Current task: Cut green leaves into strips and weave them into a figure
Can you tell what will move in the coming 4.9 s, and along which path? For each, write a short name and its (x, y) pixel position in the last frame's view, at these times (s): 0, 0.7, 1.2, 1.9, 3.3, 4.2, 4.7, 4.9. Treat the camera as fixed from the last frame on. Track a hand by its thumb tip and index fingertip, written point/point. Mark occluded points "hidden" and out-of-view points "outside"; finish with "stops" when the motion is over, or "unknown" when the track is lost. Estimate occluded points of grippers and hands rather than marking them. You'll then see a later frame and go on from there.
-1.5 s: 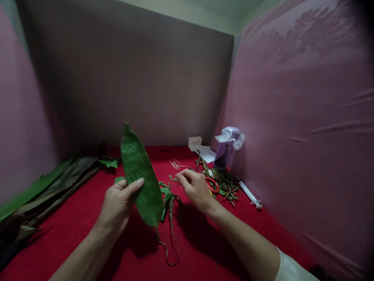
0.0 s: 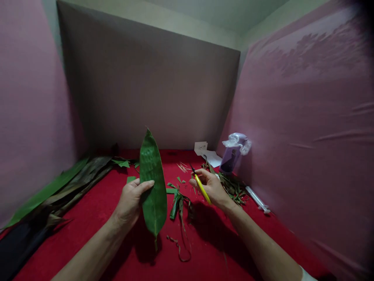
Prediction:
broad pointed green leaf: (152, 183) (166, 195) (162, 188) (166, 196) (170, 195) (180, 186) (181, 192) (181, 193)
scissors with red and yellow handles: (199, 183) (186, 190) (195, 187) (198, 185) (209, 183) stops
left hand: (157, 182)/(154, 183) (172, 192)/(172, 189) (167, 188)/(170, 185) (171, 193)/(172, 192) (172, 194)/(166, 187) (178, 206)/(180, 203) (181, 212)/(183, 205) (183, 211)/(183, 207)
right hand: (189, 180)/(191, 177) (172, 188)/(178, 176) (182, 177)/(182, 173) (183, 180)/(185, 170) (181, 194)/(177, 191) (180, 193)/(177, 192) (183, 187)/(182, 193) (188, 182)/(187, 189)

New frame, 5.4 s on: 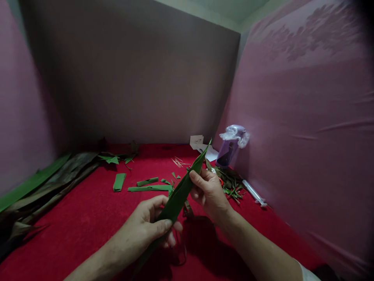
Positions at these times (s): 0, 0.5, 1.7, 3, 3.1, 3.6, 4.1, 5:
broad pointed green leaf: (176, 200) (177, 200) (181, 192) (172, 193) (171, 193) (173, 192) (169, 194) (176, 190)
left hand: (178, 220)/(180, 210) (178, 223)/(180, 216) (174, 222)/(176, 220) (175, 214)/(178, 204) (175, 215)/(179, 204) (176, 213)/(179, 206) (178, 209)/(176, 204) (177, 217)/(172, 208)
right hand: (190, 171)/(193, 179) (196, 167)/(197, 174) (204, 162)/(200, 160) (174, 192)/(175, 196) (174, 192)/(175, 196) (174, 190)/(176, 195) (170, 198)/(172, 200) (176, 186)/(184, 194)

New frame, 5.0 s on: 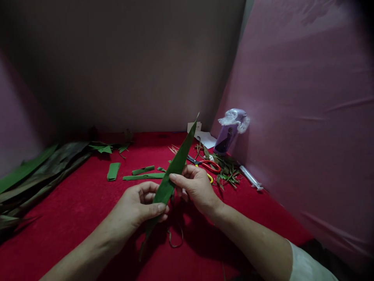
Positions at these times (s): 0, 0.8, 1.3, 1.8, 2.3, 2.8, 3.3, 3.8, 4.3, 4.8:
broad pointed green leaf: (170, 178) (170, 179) (165, 177) (168, 172) (175, 167) (175, 168) (176, 165) (177, 163) (153, 197) (150, 201)
left hand: (172, 205)/(166, 196) (170, 203)/(166, 194) (166, 197)/(159, 185) (167, 193)/(161, 184) (166, 198)/(165, 187) (168, 200)/(164, 187) (167, 198)/(161, 184) (166, 200)/(160, 183) (161, 187)/(159, 183) (159, 185)/(159, 183)
right hand: (171, 174)/(179, 181) (172, 173)/(179, 181) (167, 179)/(173, 186) (164, 183)/(172, 190) (171, 174)/(180, 182) (171, 174)/(179, 184) (172, 173)/(178, 182) (173, 172)/(179, 181) (153, 218)/(166, 214) (146, 224)/(161, 217)

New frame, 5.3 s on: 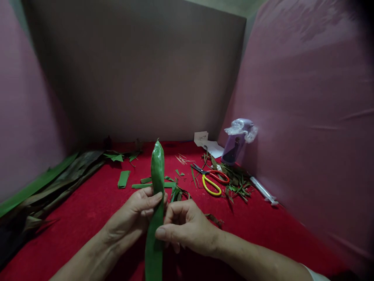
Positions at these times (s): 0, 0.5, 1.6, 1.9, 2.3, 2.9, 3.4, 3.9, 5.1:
broad pointed green leaf: (156, 215) (164, 210) (165, 211) (165, 212) (164, 215) (164, 217) (168, 222) (168, 222) (173, 212)
left hand: (166, 194)/(165, 198) (176, 206)/(179, 198) (177, 209)/(178, 202) (176, 210)/(177, 203) (177, 201)/(175, 202) (178, 204)/(171, 209) (180, 211)/(170, 217) (181, 211)/(171, 217) (179, 213)/(175, 229)
right hand: (156, 231)/(170, 232) (173, 190)/(179, 200) (178, 184)/(182, 193) (180, 183)/(183, 192) (177, 187)/(180, 198) (179, 185)/(182, 195) (188, 179)/(191, 186) (189, 171)/(191, 181) (183, 187)/(174, 184)

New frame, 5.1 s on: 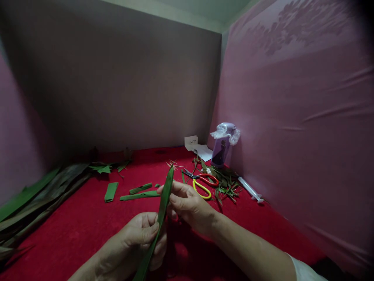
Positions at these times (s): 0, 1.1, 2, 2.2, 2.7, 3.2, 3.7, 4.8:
broad pointed green leaf: (159, 223) (157, 231) (147, 235) (142, 235) (147, 219) (137, 201) (135, 190) (122, 176)
left hand: (164, 223)/(162, 240) (163, 210)/(162, 216) (146, 194)/(142, 199) (139, 189)/(135, 193) (143, 191)/(146, 191) (143, 192)/(141, 189) (139, 189)/(138, 185) (144, 191)/(142, 187)
right hand: (168, 197)/(160, 194) (163, 197)/(168, 208) (149, 224)/(156, 227) (146, 229)/(154, 230) (155, 216)/(162, 221) (153, 216)/(157, 221) (157, 211)/(162, 217) (159, 212)/(160, 218)

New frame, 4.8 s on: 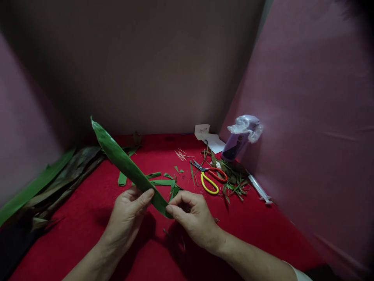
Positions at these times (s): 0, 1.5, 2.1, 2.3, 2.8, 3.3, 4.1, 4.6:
broad pointed green leaf: (133, 172) (116, 165) (130, 162) (131, 163) (131, 160) (131, 165) (140, 167) (150, 172)
scissors with red and yellow handles: (209, 176) (209, 176) (209, 176) (209, 176) (209, 176) (207, 175) (212, 196) (213, 239)
left hand: (156, 190)/(154, 184) (168, 205)/(165, 203) (164, 198)/(161, 191) (164, 199)/(160, 191) (164, 200)/(161, 193) (160, 198)/(155, 188) (152, 206)/(151, 197) (159, 214)/(161, 200)
right hand: (169, 208)/(170, 214) (173, 207)/(172, 213) (169, 204)/(171, 213) (170, 203)/(171, 215) (170, 205)/(171, 214) (207, 176)/(204, 177) (200, 202)/(198, 186) (202, 271)/(196, 256)

